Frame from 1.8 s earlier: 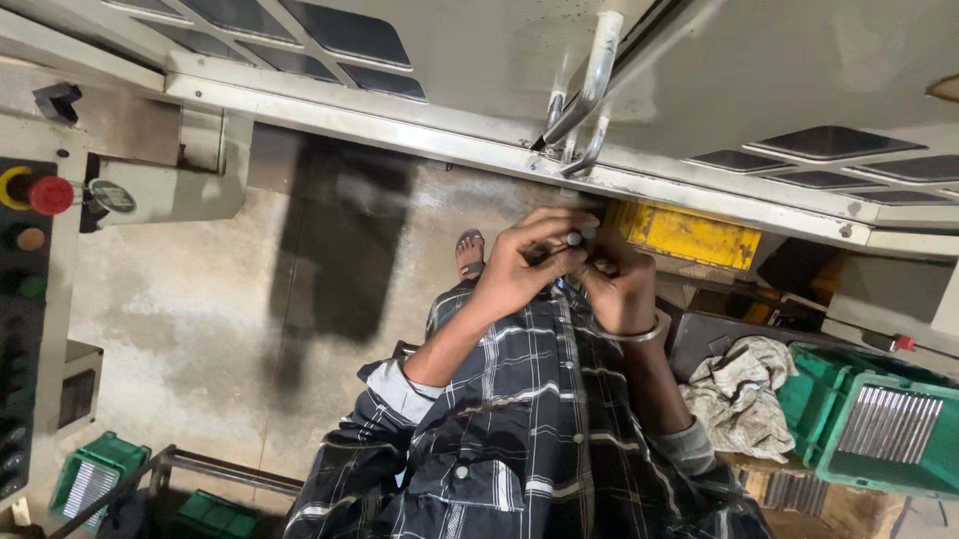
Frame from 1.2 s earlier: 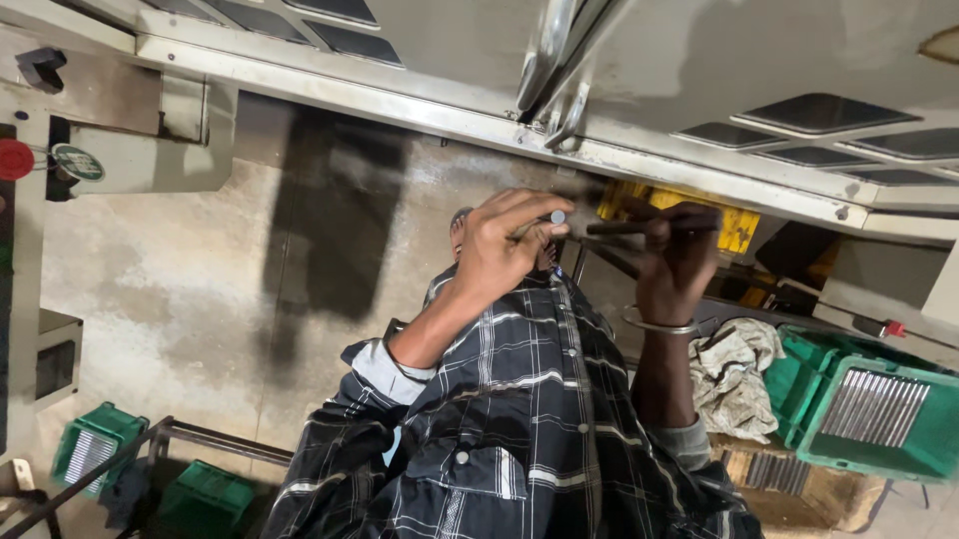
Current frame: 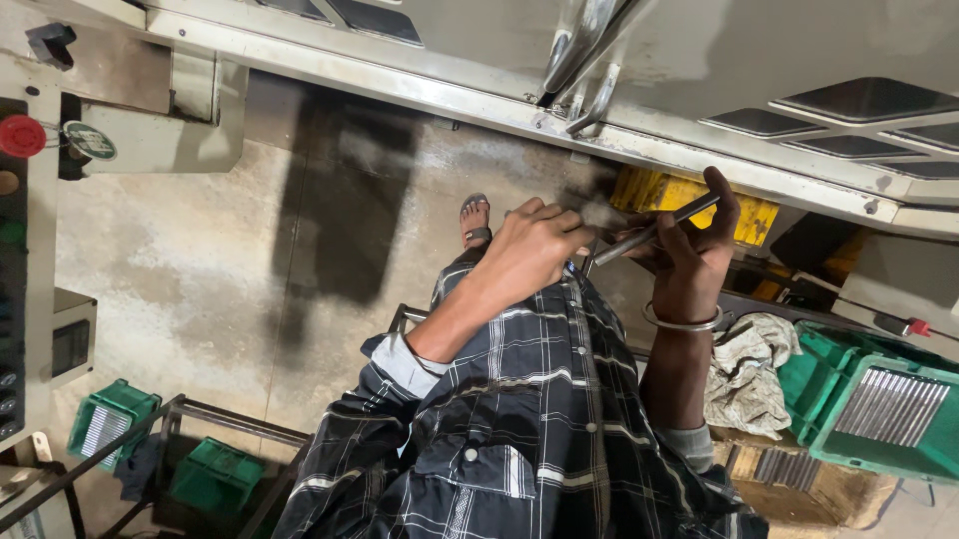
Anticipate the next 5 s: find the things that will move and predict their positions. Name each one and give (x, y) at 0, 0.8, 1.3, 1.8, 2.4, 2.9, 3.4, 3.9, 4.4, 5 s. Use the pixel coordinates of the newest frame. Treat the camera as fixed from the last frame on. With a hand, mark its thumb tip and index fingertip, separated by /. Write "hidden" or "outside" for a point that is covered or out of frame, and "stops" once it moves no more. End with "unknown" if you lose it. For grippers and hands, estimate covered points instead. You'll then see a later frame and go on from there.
dark steel rod: (551, 225) (533, 214) (531, 231) (562, 239) (578, 268) (584, 272) (581, 261) (585, 264) (580, 277) (586, 267)
dark steel rod: (655, 229) (642, 232) (638, 241) (648, 241) (631, 266) (635, 257) (639, 243) (650, 256) (642, 270) (681, 248)
left hand: (564, 250)/(581, 240) (508, 190)/(521, 180) (514, 185)/(528, 163) (572, 235)/(598, 210) (584, 263)/(612, 231) (592, 264)/(618, 226) (578, 246)/(610, 214) (586, 248)/(618, 208) (579, 255)/(619, 232) (584, 252)/(623, 213)
right hand: (665, 219)/(713, 172) (648, 231)/(700, 177) (638, 233)/(678, 176) (610, 247)/(613, 230) (600, 280)/(599, 268) (606, 272)/(601, 267) (615, 252)/(612, 245) (613, 251)/(622, 229) (619, 237)/(620, 231) (642, 239)/(649, 233)

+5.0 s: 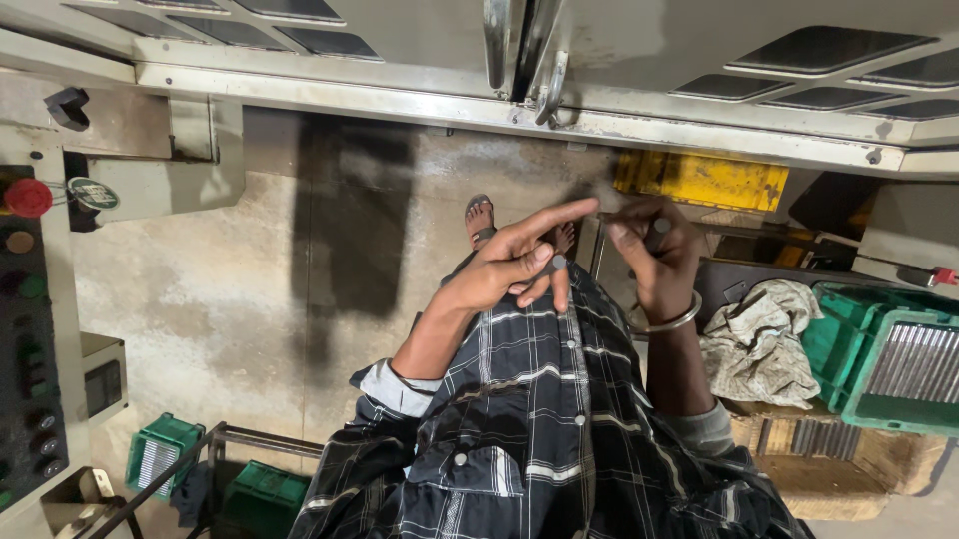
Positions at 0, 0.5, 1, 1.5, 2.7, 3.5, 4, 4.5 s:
dark steel rod: (556, 265) (541, 236) (562, 239) (566, 232) (571, 237) (561, 232) stops
dark steel rod: (658, 234) (588, 238) (593, 247) (599, 256) (606, 254) (596, 255) stops
left hand: (549, 250)/(590, 206) (533, 214)/(573, 177) (553, 226)/(578, 183) (534, 216)/(584, 168) (499, 177)/(536, 158) (537, 211)/(545, 182) (537, 208)/(547, 182) (503, 197)/(519, 200)
right hand: (617, 228)/(624, 221) (567, 259)/(567, 254) (559, 268)/(544, 248) (562, 266)/(554, 258) stops

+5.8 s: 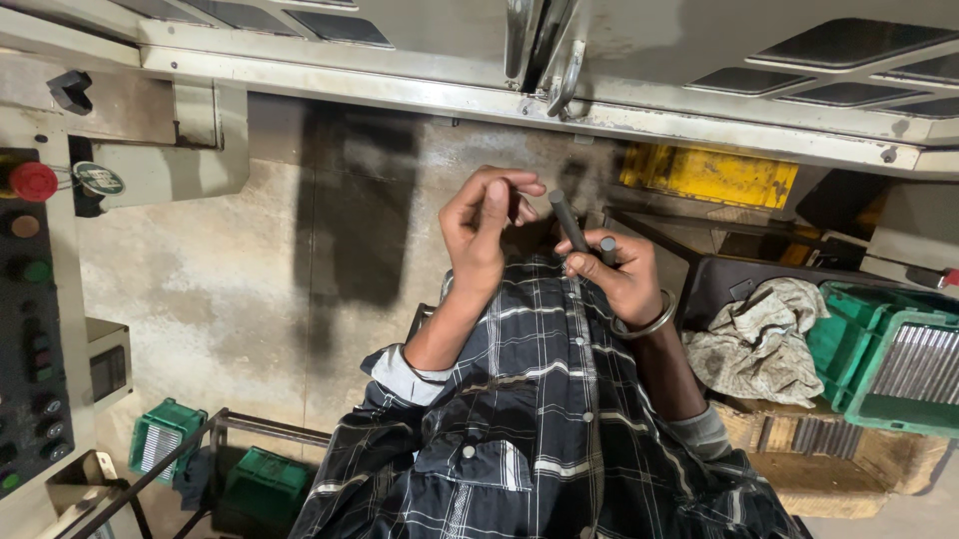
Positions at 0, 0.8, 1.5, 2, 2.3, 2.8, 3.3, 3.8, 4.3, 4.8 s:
left hand: (503, 186)/(527, 181) (532, 197)/(510, 154) (534, 198)/(509, 156) (537, 200)/(511, 156) (539, 201)/(516, 161) (528, 196)/(519, 160) (527, 192)/(516, 160) (534, 197)/(523, 165) (498, 183)/(508, 160) (457, 199)/(482, 119)

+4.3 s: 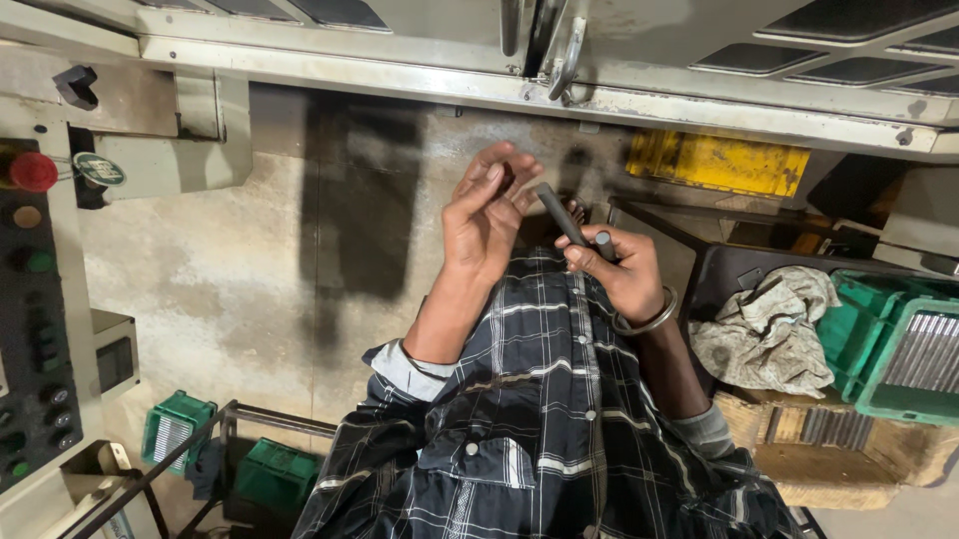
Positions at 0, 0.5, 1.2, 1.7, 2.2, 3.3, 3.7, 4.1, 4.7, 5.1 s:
dark steel rod: (562, 219) (553, 220) (545, 228) (541, 233) (538, 228) (549, 229) (550, 225) (553, 229) (565, 212) (557, 209)
left hand: (496, 174)/(507, 150) (453, 192)/(478, 108) (420, 171)/(520, 101) (424, 171)/(523, 99) (459, 192)/(536, 111) (448, 183)/(553, 107) (474, 208)/(567, 127) (547, 284)/(577, 143) (455, 188)/(549, 116) (428, 173)/(532, 101)

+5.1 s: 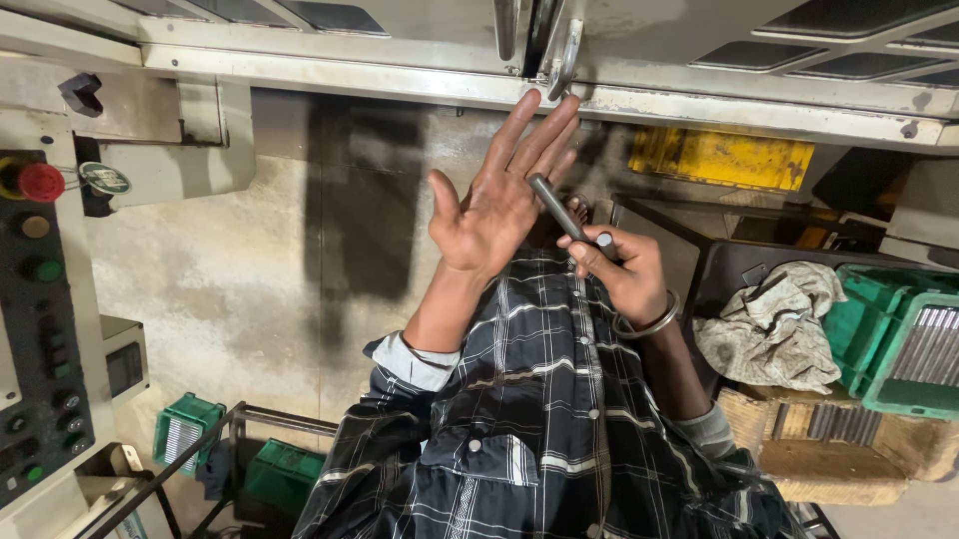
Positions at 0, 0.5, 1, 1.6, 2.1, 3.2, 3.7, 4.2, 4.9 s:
left hand: (428, 177)/(531, 104) (449, 190)/(540, 97) (466, 179)/(553, 104) (495, 177)/(570, 122) (449, 154)/(547, 112) (484, 215)/(506, 107) (488, 225)/(509, 109) (496, 213)/(516, 105) (489, 197)/(518, 92)

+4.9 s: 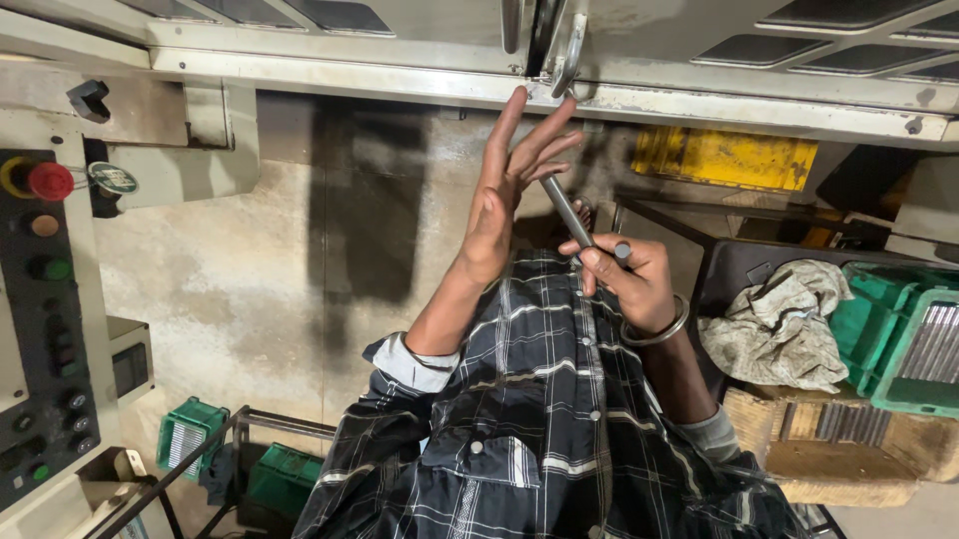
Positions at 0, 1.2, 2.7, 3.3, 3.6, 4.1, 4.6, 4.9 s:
dark steel rod: (569, 214) (568, 227) (611, 191) (597, 197) (564, 209) (576, 203) (592, 192) (561, 214)
dark steel rod: (622, 253) (622, 263) (656, 241) (648, 242) (623, 246) (630, 246) (643, 240) (618, 249)
left hand: (490, 198)/(518, 94) (528, 199)/(535, 121) (520, 190)/(529, 107) (493, 173)/(533, 102) (474, 166)/(529, 105) (481, 166)/(530, 105) (484, 164)/(531, 106) (471, 163)/(518, 103)
right hand: (588, 254)/(569, 248) (585, 262)/(570, 253) (623, 230)/(604, 228) (611, 235)/(597, 232) (589, 246)/(576, 240) (597, 242)/(581, 239) (609, 231)/(594, 230) (586, 249)/(574, 245)

